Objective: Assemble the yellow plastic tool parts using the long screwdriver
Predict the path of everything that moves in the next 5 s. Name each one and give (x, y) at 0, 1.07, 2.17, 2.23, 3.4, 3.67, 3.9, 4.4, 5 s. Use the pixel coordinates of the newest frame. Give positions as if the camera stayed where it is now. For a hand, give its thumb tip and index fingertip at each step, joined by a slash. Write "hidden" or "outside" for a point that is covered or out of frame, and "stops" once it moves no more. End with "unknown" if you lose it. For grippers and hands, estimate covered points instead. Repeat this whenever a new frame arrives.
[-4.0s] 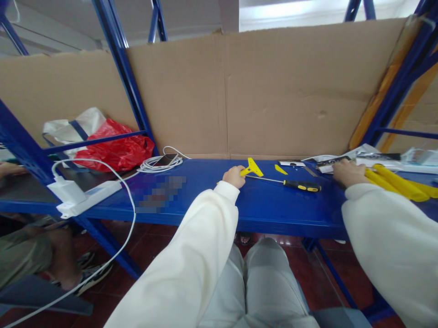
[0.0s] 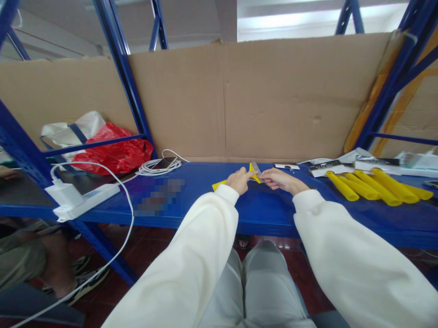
metal scraper blade: (256, 169) (266, 174) (262, 172) (262, 172) (257, 173) stops
right hand: (251, 176)/(265, 176) (259, 168)/(264, 170) (257, 171)/(259, 173) (256, 172)/(259, 173) (266, 179)/(269, 179) (259, 181)/(269, 184) (269, 176)/(275, 183) (281, 174)/(281, 175) (279, 174)/(280, 175)

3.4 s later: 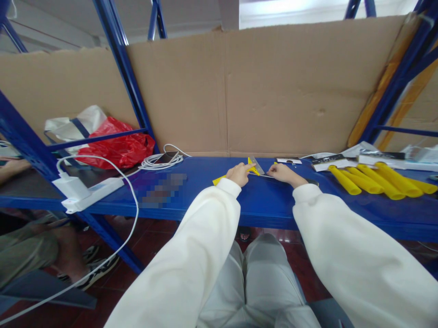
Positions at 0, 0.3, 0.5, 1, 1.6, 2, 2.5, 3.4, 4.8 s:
small yellow clamp plate: hidden hidden (276, 165) (278, 166) (278, 166) (279, 165) (282, 159) (260, 169) (259, 170)
right hand: (267, 173)/(270, 174) (260, 175)/(270, 178) (270, 170)/(276, 177) (282, 168)/(283, 169) (280, 168)/(281, 169) (285, 167)/(285, 166) (281, 153)/(277, 156) (251, 165)/(263, 168) (251, 167)/(264, 167)

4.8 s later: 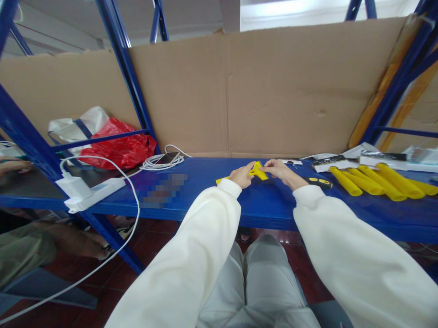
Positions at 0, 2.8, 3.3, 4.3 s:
small yellow clamp plate: (260, 170) (264, 176) stops
left hand: (250, 176)/(255, 162) (254, 180)/(263, 173) stops

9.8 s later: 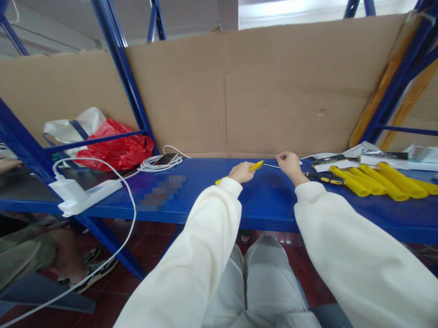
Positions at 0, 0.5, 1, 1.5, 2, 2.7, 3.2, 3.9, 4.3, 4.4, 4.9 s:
yellow scraper handle: (250, 169) (234, 169) (241, 182) (242, 183) (243, 184) (242, 182) stops
long black and yellow screwdriver: (309, 175) (309, 175) (309, 175) (309, 175) (309, 175) (309, 175) (297, 173) (288, 171) (287, 171) (285, 170) (280, 161)
small yellow clamp plate: (258, 165) (236, 149) (248, 166) (250, 167) (251, 167) (250, 164) (248, 166) (246, 166) (241, 166) stops
small screw: (276, 158) (270, 158) (262, 166) (259, 172) (259, 171) (259, 169) hidden hidden hidden hidden hidden
left hand: (254, 172)/(257, 168) (241, 156)/(239, 154) (252, 173)/(252, 172) (254, 175)/(255, 173) (255, 174)/(255, 174) (255, 171)/(256, 170) (251, 173)/(253, 170) (250, 172)/(251, 170) stops
right hand: (277, 158)/(274, 160) (271, 159)/(269, 161) (259, 165)/(262, 167) (257, 172)/(260, 173) (256, 172)/(260, 171) (257, 168)/(256, 168) unknown

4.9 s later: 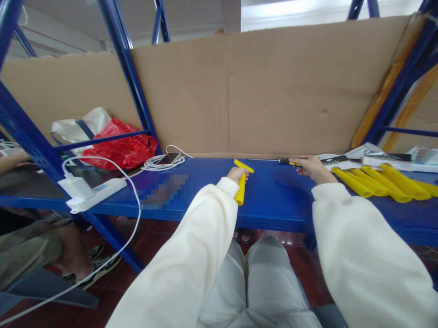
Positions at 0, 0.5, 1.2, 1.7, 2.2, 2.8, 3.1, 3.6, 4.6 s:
long black and yellow screwdriver: (282, 161) (292, 153) (306, 155) (301, 156) (302, 157) (302, 157) (301, 156) (300, 155) (295, 152)
right hand: (283, 161)/(292, 160) (302, 146)/(306, 149) (331, 147)/(328, 147) (324, 146)/(322, 147) (325, 147)/(324, 148) (324, 146)/(324, 147) (323, 146)/(323, 147) (321, 145)/(323, 147) (322, 143)/(315, 143)

